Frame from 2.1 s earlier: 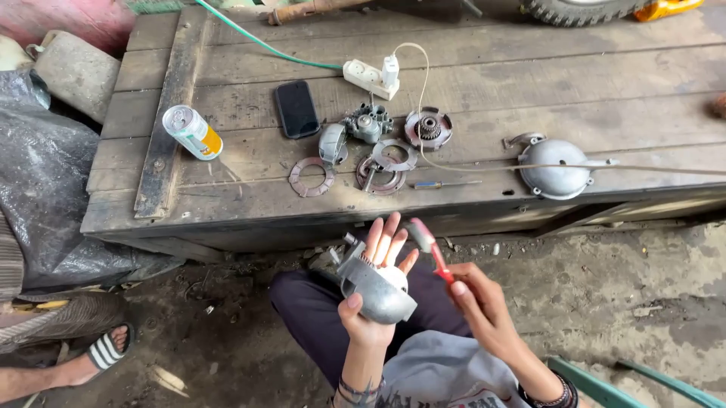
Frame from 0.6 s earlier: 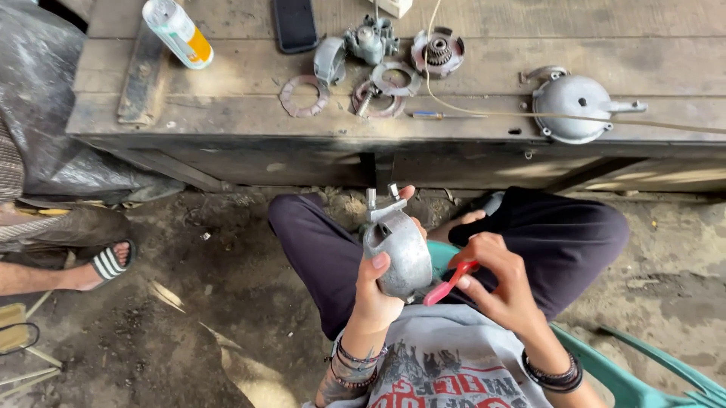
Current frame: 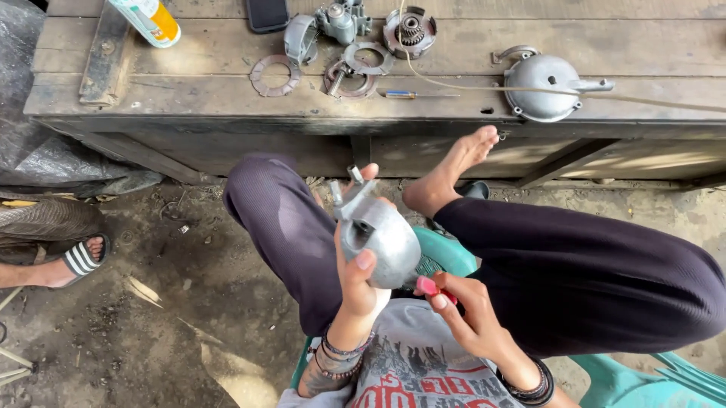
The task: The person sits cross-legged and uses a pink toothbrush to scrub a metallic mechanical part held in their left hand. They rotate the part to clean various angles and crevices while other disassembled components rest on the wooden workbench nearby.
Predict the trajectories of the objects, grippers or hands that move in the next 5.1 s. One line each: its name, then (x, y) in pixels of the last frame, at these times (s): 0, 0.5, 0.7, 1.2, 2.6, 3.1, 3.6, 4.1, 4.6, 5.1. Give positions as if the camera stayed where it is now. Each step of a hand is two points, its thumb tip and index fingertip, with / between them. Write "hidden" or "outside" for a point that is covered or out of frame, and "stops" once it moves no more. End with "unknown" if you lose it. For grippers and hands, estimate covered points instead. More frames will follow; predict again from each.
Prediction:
rounded metal mechanical part with spring and two tubes: (380, 238) (435, 261) (470, 312) outside (477, 131) (483, 139) (489, 130) (473, 149) (475, 152) (472, 207)
pink toothbrush: (440, 294) (486, 313) (511, 336) (463, 397) (513, 138) (518, 146) (522, 138) (505, 154) (510, 158) (524, 214)
white power strip with plugged-in charger: hidden hidden hidden hidden outside outside outside (273, 51) (261, 58) (257, 63)
left hand: (371, 251)/(368, 173) (438, 286)/(418, 211) (481, 353)/(456, 232) outside/(394, 302) outside outside outside (276, 62)/(276, 34) (275, 87)/(270, 55) (437, 222)/(423, 128)
right hand: (436, 296)/(430, 302) (486, 324)/(462, 317) (508, 350)/(496, 343) (462, 403)/(454, 384) outside outside outside outside outside (432, 13)/outside

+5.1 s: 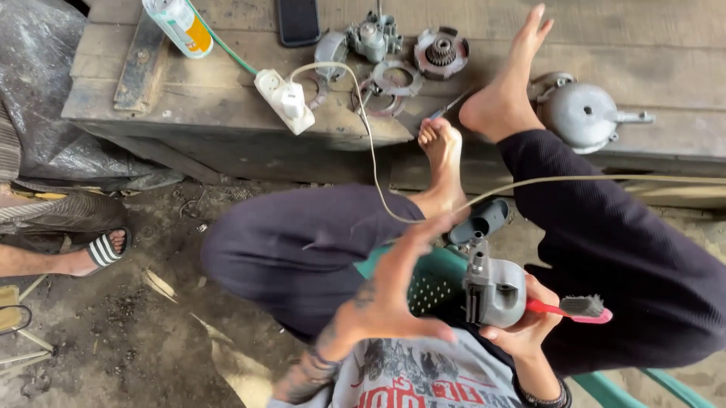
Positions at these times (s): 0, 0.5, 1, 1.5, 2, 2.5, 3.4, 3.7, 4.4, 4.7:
rounded metal mechanical part with spring and two tubes: (495, 289) (404, 380) outside outside outside outside outside outside outside outside
pink toothbrush: (550, 309) outside outside outside outside outside outside outside outside outside
left hand: (454, 336)/(450, 219) (377, 407)/(435, 328) outside/(447, 349) outside/(443, 335) outside/(456, 348) outside outside/(441, 377) outside/(463, 368) outside/(473, 366) outside/(477, 361)
right hand: (473, 92)/(531, 35) outside/(484, 391) outside outside outside outside outside outside outside outside

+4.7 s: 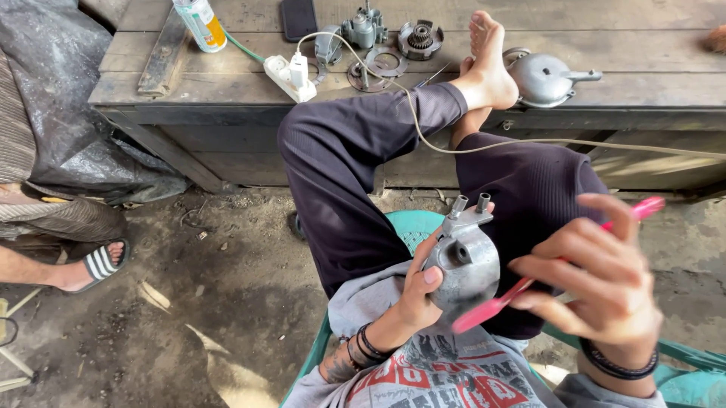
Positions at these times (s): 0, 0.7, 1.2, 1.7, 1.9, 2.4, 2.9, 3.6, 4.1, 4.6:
pink toothbrush: (533, 279) (534, 285) (574, 263) (538, 281) (579, 260) (539, 283) (576, 262) (567, 266) (574, 266) (551, 284)
right hand: (512, 297)/(515, 268) (516, 303)/(519, 273) (561, 273)/(566, 244) (523, 300)/(523, 270) (568, 273)/(570, 240) (522, 304)/(520, 274) (557, 278)/(558, 244) (549, 288)/(544, 250) (549, 281)/(553, 250) (533, 305)/(531, 269)

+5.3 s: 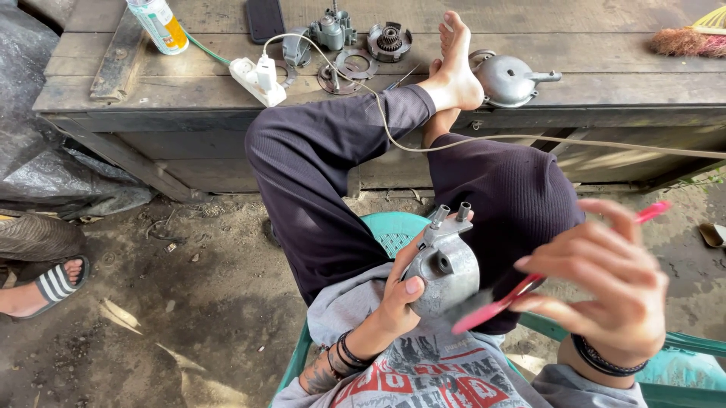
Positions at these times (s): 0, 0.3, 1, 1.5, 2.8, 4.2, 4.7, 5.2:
rounded metal mechanical part with spring and two tubes: (442, 272) (438, 269) (436, 269) (439, 268) (440, 272) (440, 273) (455, 286) (451, 286)
pink toothbrush: (538, 279) (563, 258) (559, 256) (523, 276) (546, 264) (558, 264) (547, 284) (550, 278)
left hand: (420, 280)/(455, 219) (416, 277)/(449, 217) (413, 276)/(451, 216) (415, 275)/(451, 218) (413, 277)/(442, 223) (419, 281)/(438, 218) (440, 302)/(464, 232) (430, 303)/(443, 233)
right hand: (509, 304)/(523, 268) (532, 282)/(549, 252) (526, 274)/(546, 248) (503, 306)/(506, 269) (520, 287)/(531, 252) (530, 276)/(532, 245) (527, 305)/(525, 270) (535, 301)/(528, 265)

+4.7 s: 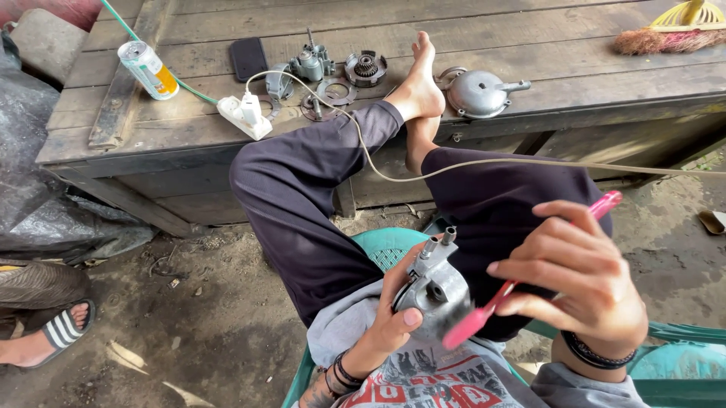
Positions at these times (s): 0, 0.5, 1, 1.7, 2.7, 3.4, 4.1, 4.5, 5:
rounded metal mechanical part with spring and two tubes: (432, 295) (427, 294) (426, 296) (426, 295) (425, 292) (425, 299) (422, 314) (437, 317) (439, 323)
pink toothbrush: (513, 284) (515, 278) (532, 252) (520, 272) (528, 250) (516, 260) (549, 256) (506, 284) (507, 292)
left hand: (416, 311)/(439, 242) (407, 313)/(417, 245) (406, 314)/(417, 245) (407, 311)/(422, 244) (406, 307)/(421, 239) (408, 320)/(444, 243) (402, 345)/(442, 254) (460, 359)/(440, 258) (463, 363)/(440, 267)
right hand: (495, 306)/(492, 272) (502, 302)/(495, 268) (508, 268)/(513, 238) (503, 296)/(500, 258) (510, 268)/(512, 238) (507, 277)/(501, 247) (550, 265)/(539, 230) (522, 275)/(513, 263) (515, 296)/(509, 272)

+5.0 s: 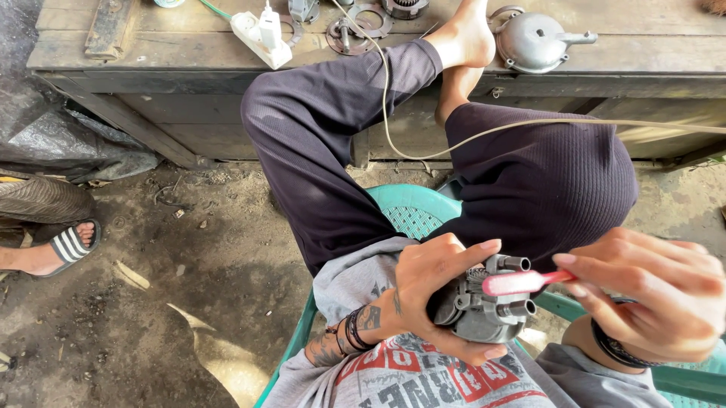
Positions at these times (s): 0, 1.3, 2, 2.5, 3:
rounded metal mechanical part with spring and two tubes: (483, 301) (479, 272) (527, 290) (511, 290) (503, 289)
pink toothbrush: (560, 277) (599, 247) (651, 260) (647, 259) (641, 270)
left hand: (505, 347)/(493, 241) (492, 310)/(480, 216) (523, 344)/(501, 244) (503, 346)/(481, 254) (502, 351)/(471, 253)
right hand: (569, 282)/(567, 254) (529, 287)/(541, 216) (655, 269)/(580, 235) (628, 303)/(573, 229) (563, 299)/(571, 228)

